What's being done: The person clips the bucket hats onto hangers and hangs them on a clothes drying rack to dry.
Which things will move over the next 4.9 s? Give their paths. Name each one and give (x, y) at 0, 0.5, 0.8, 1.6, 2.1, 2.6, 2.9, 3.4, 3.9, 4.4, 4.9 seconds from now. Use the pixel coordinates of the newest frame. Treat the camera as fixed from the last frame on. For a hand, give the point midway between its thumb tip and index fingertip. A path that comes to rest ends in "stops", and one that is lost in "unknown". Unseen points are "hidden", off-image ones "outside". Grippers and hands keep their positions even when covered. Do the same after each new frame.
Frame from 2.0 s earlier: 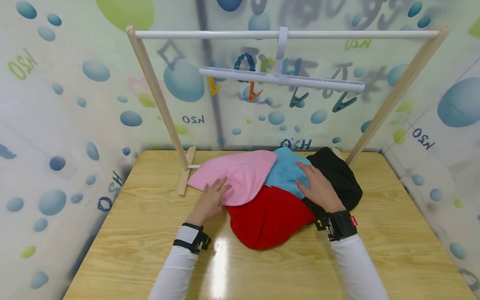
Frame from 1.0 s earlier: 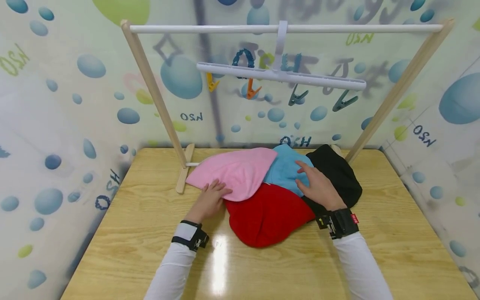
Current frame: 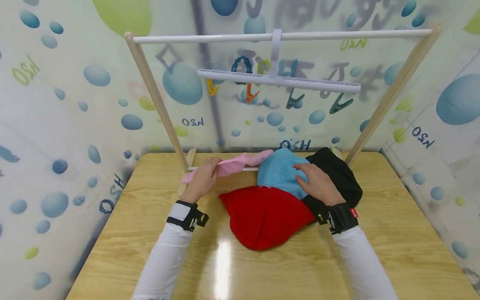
pink bucket hat: (231, 165) (226, 152) (220, 155) (212, 149) (207, 148) (198, 150) (197, 150) (198, 150) (204, 149) stops
yellow clothespin: (212, 89) (212, 89) (212, 89) (212, 89) (212, 89) (212, 89) (212, 89) (208, 105) (208, 109) (207, 111) (205, 113)
left hand: (216, 165) (205, 141) (199, 135) (191, 128) (185, 128) (176, 131) (176, 131) (178, 130) (184, 130) (189, 128) (188, 124)
right hand: (291, 172) (275, 160) (262, 159) (238, 138) (227, 112) (217, 95) (213, 95) (212, 104) (208, 101) (204, 101) (202, 102)

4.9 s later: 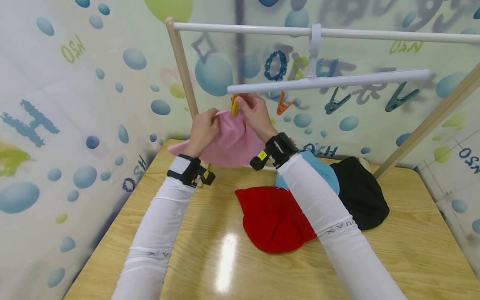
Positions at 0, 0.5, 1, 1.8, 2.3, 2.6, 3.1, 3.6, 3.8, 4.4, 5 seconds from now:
white clip hanger: (313, 83) (309, 80) (287, 74) stops
yellow clothespin: (235, 106) (233, 106) (223, 112) stops
left hand: (215, 116) (212, 118) (207, 122) (204, 125) (209, 122) (210, 119) (215, 119) (230, 137) (236, 148) (253, 187) (258, 231)
right hand: (232, 95) (233, 100) (242, 115) (260, 132) (277, 131) (281, 131) (282, 133) (290, 134) (292, 135) (295, 136) (297, 136)

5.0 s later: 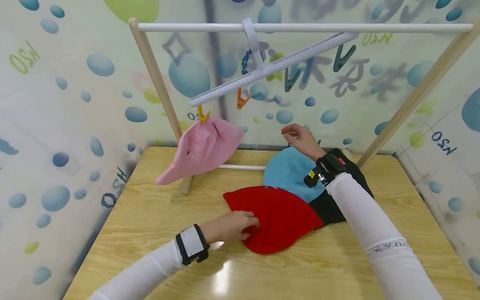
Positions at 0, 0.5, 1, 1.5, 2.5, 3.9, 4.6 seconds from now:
red bucket hat: (271, 217) (271, 216) (271, 217) (271, 217) (272, 207) (238, 168) (234, 154)
left hand: (249, 233) (249, 245) (247, 239) (246, 235) (238, 196) (228, 147) (219, 132)
right hand: (280, 133) (281, 135) (286, 136) (291, 137) (295, 136) (284, 131) (252, 103)

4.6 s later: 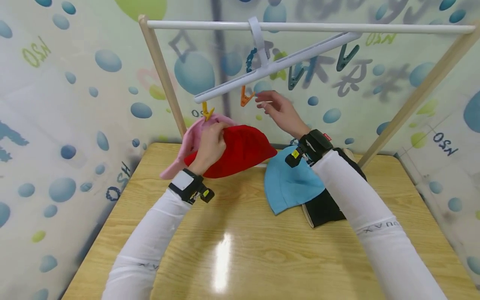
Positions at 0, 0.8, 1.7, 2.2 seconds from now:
red bucket hat: (237, 150) (238, 141) (243, 141) (242, 135)
left hand: (222, 129) (225, 117) (237, 112) (235, 107)
right hand: (256, 100) (247, 93) (240, 90) (241, 90)

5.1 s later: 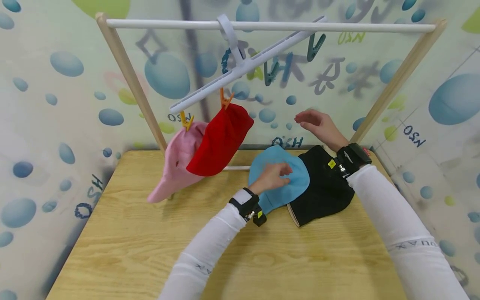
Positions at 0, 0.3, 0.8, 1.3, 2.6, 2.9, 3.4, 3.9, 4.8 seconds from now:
light blue bucket hat: (279, 177) (278, 177) (267, 176) (260, 175) (250, 173) (250, 174) (248, 172) (252, 169) (257, 158)
white clip hanger: (242, 67) (242, 67) (242, 67) (242, 67) (242, 67) (242, 67) (238, 75) (234, 75) (232, 76)
teal clothespin: (269, 75) (269, 75) (269, 75) (269, 75) (270, 78) (268, 82) (268, 91) (264, 96) (260, 101)
left hand: (287, 177) (287, 193) (274, 199) (268, 195) (254, 189) (254, 189) (255, 182) (249, 170) (248, 135)
right hand: (295, 119) (294, 123) (294, 124) (291, 117) (273, 67) (273, 73) (271, 82) (263, 86) (257, 90)

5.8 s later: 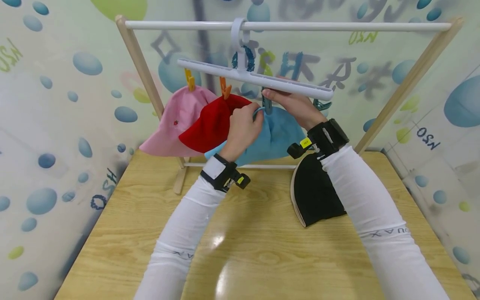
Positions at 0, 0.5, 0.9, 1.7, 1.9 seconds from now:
light blue bucket hat: (270, 137) (269, 132) (268, 130) (272, 128) (273, 127)
teal clothespin: (267, 103) (262, 96) (264, 94) (277, 87) (277, 87)
right hand: (260, 92) (263, 93) (264, 92) (272, 92) (273, 92)

